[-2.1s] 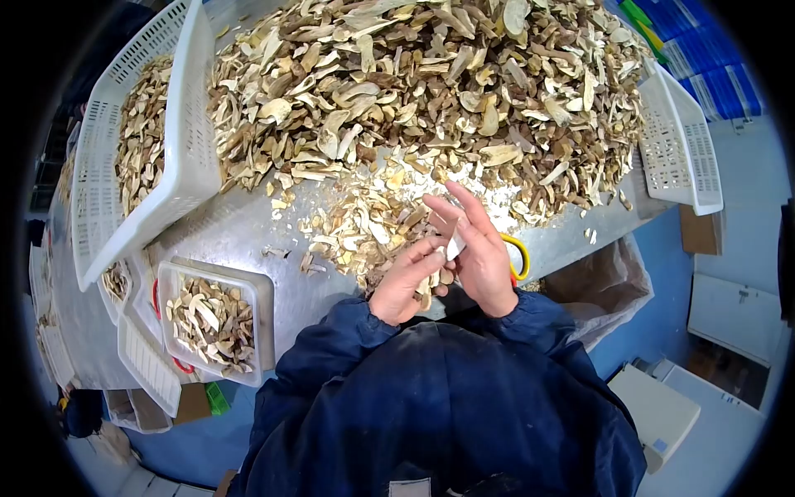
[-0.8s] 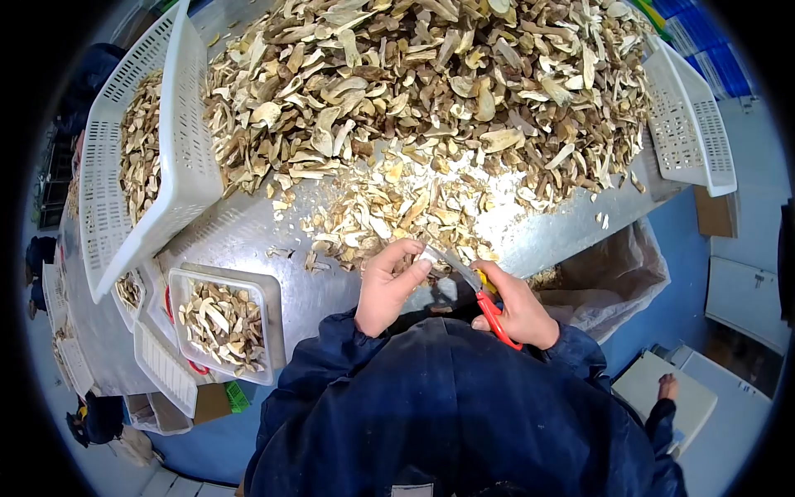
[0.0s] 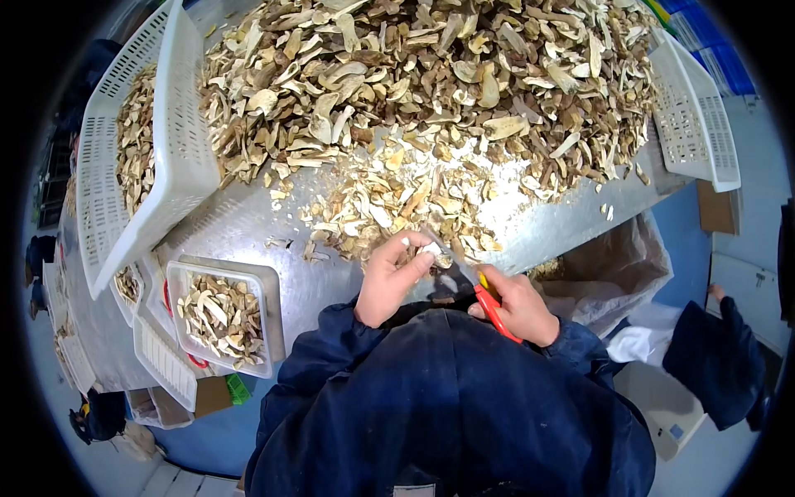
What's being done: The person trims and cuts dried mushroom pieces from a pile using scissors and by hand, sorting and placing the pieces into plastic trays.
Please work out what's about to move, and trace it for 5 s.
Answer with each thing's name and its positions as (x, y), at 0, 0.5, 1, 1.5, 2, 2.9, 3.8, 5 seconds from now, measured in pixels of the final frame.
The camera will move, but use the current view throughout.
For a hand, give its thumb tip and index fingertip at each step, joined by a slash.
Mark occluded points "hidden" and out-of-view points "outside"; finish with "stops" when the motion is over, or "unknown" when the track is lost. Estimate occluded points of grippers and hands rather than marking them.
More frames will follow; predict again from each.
scissors with red and yellow handles: (479, 287) (518, 217) (518, 230) (518, 230) (518, 230) (518, 230) (518, 243) (496, 267)
handful of dried mushroom pieces: (430, 253) (428, 363) (371, 310) (261, 325) hidden hidden hidden hidden
pale dried mushroom slice: hidden hidden hidden hidden hidden (508, 148) (420, 197) (408, 226)
left hand: (429, 256)/(431, 249) (440, 379)/(441, 369) (378, 277)/(388, 281) (239, 310)/(253, 300) (179, 331)/(164, 322) (455, 223)/(444, 174) (407, 204)/(412, 184) (406, 230)/(410, 220)
right hand: (467, 308)/(477, 270) (517, 250)/(526, 227) (446, 280)/(441, 270) (421, 244)/(410, 230) (503, 202)/(496, 193) (523, 140)/(525, 130) (503, 264)/(510, 226) (478, 290)/(494, 233)

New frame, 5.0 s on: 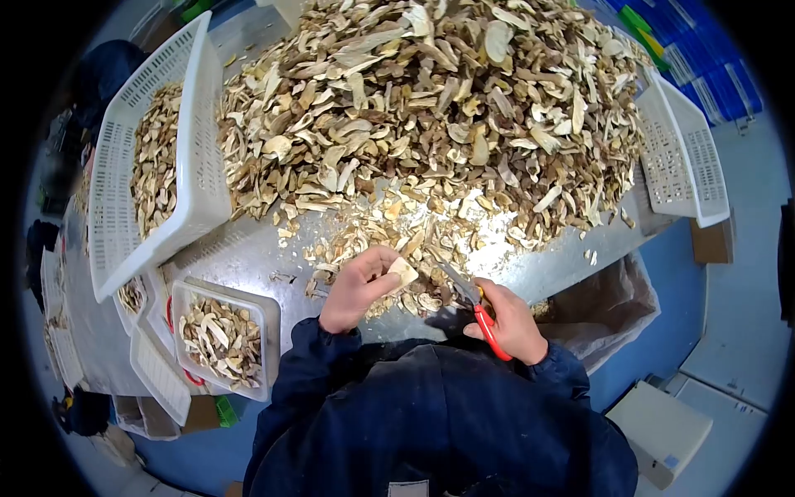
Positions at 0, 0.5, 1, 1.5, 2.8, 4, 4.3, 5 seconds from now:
scissors with red and yellow handles: (478, 311) (475, 314) (514, 305) (529, 287) (519, 282) (510, 282) (511, 284) (522, 282)
pale dried mushroom slice: (401, 272) (420, 283) (411, 250) hidden hidden hidden hidden hidden
handful of dried mushroom slices: hidden hidden hidden (430, 190) (450, 207) (474, 194) (474, 196) hidden
left hand: (400, 276)/(404, 267) (416, 288)/(418, 282) (410, 242)/(417, 233) (436, 195)/(434, 181) (460, 183)/(471, 189) (476, 200)/(476, 188) (488, 202)/(489, 203) (470, 215)/(461, 207)
right hand: (462, 331)/(478, 280) (464, 337)/(480, 292) (496, 304)/(507, 282) (514, 291)/(525, 270) (508, 289)/(524, 265) (502, 289)/(523, 263) (504, 291)/(524, 264) (505, 287)/(517, 263)

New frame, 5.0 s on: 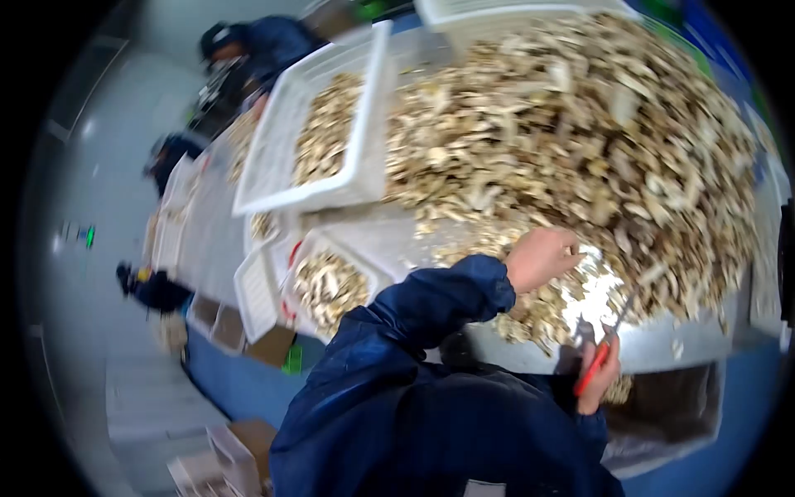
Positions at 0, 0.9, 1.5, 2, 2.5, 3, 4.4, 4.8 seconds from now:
scissors with red and yellow handles: (605, 348) (597, 331) (580, 331) (585, 334) (585, 334) (585, 334) (581, 318) (603, 330)
small translucent plastic tray: (333, 287) (332, 289) (325, 303) (498, 283) hidden hidden (363, 286) (363, 286)
left hand: (576, 261)/(571, 253) (319, 328)/(323, 339) (311, 358)/(312, 340) (388, 327)/(423, 306) (528, 329)/(547, 318) (499, 347)/(517, 335) (544, 274)/(546, 255) (544, 257)/(550, 260)
right hand: (588, 344)/(606, 325) (589, 338)/(607, 314) (581, 337)/(596, 318) (558, 351)/(562, 305) unknown

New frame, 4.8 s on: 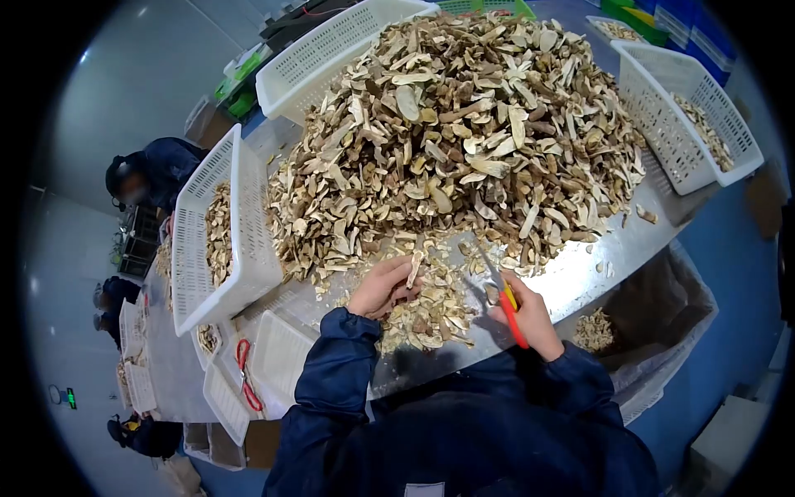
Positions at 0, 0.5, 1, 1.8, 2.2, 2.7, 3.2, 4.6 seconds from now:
scissors with red and yellow handles: (504, 296) (525, 302) (511, 313) (476, 341) (478, 347) (469, 352) (515, 324) (504, 329)
few small dried mushroom pieces: (412, 271) (438, 280) (404, 264) (429, 303) (422, 307) (424, 306) (415, 243) (404, 267)
left hand: (409, 265)/(419, 265) (438, 291)/(440, 276) (402, 252)/(409, 245) (431, 303)/(434, 303) (419, 306)/(422, 307) (421, 306)/(429, 310) (418, 243)/(415, 240) (416, 268)/(414, 267)
right hand: (485, 311)/(498, 276) (506, 310)/(515, 283) (490, 325)/(498, 301) (457, 355)/(483, 308) (457, 365)/(480, 324) (450, 361)/(475, 333) (519, 309)/(493, 328) (504, 319)/(484, 333)

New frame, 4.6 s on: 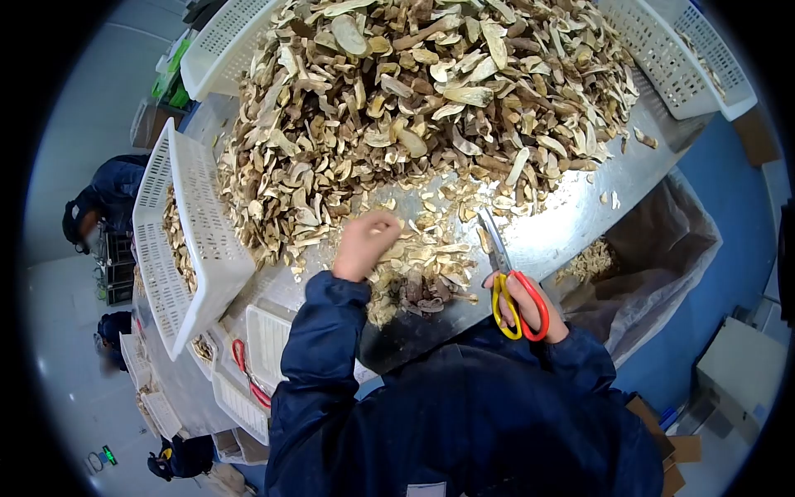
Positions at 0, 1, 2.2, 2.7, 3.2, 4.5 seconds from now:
scissors with red and yellow handles: (509, 281) (506, 279) (505, 282) (502, 273) (493, 240) (308, 290)
few small dried mushroom pieces: (383, 227) (356, 236) (272, 368) stops
small heap of mushroom scraps: (420, 267) (420, 267) (420, 267) (396, 274) (413, 272) (386, 258)
left hand: (396, 227)/(394, 226) (362, 232)/(363, 236) (312, 330)/(296, 310) (387, 274)/(363, 246) (396, 261)/(401, 228) (404, 260)/(391, 234)
right hand: (510, 273)/(488, 289) (510, 270)/(488, 287) (495, 287)/(491, 285) (494, 282)/(517, 264) (488, 250)/(511, 234) (412, 240)/(411, 217)

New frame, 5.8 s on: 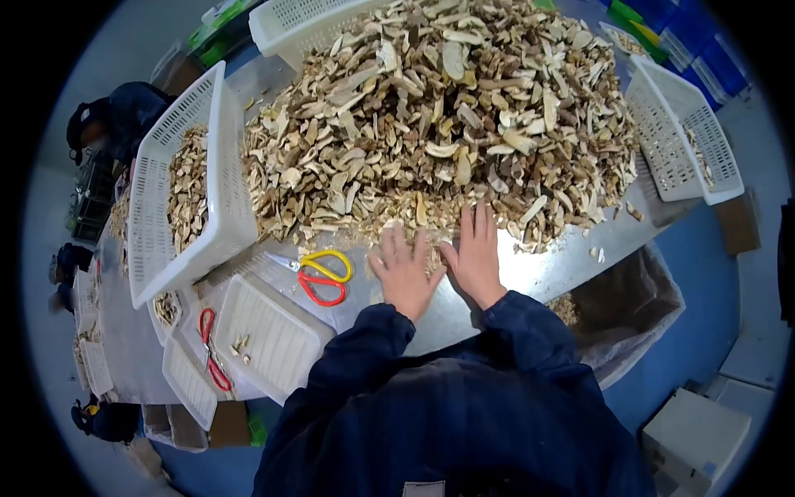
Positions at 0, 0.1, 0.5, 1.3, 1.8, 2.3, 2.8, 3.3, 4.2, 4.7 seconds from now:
small heap of mushroom scraps: (429, 242) (426, 232) (427, 240) (429, 260) (607, 346) hidden hidden hidden hidden hidden
small dried mushroom piece: hidden hidden hidden hidden hidden hidden (369, 265) (360, 299) (375, 262) (394, 285)
left hand: (443, 271)/(419, 233) (426, 248)/(394, 213) (428, 239)/(419, 211) (424, 247)/(418, 229) (597, 346)/(614, 316) (391, 228)/(385, 210) (361, 256)/(371, 248) (367, 271)/(375, 268) (380, 260)/(388, 258) (385, 283)/(390, 272)
right hand: (446, 243)/(469, 207) (457, 228)/(473, 204) (435, 227)/(430, 209) (441, 235)/(426, 228) (640, 348)/(639, 337) (464, 222)/(464, 207) (432, 249)/(429, 239) (411, 250)/(417, 248) (406, 257)/(400, 263) (421, 289)/(428, 282)

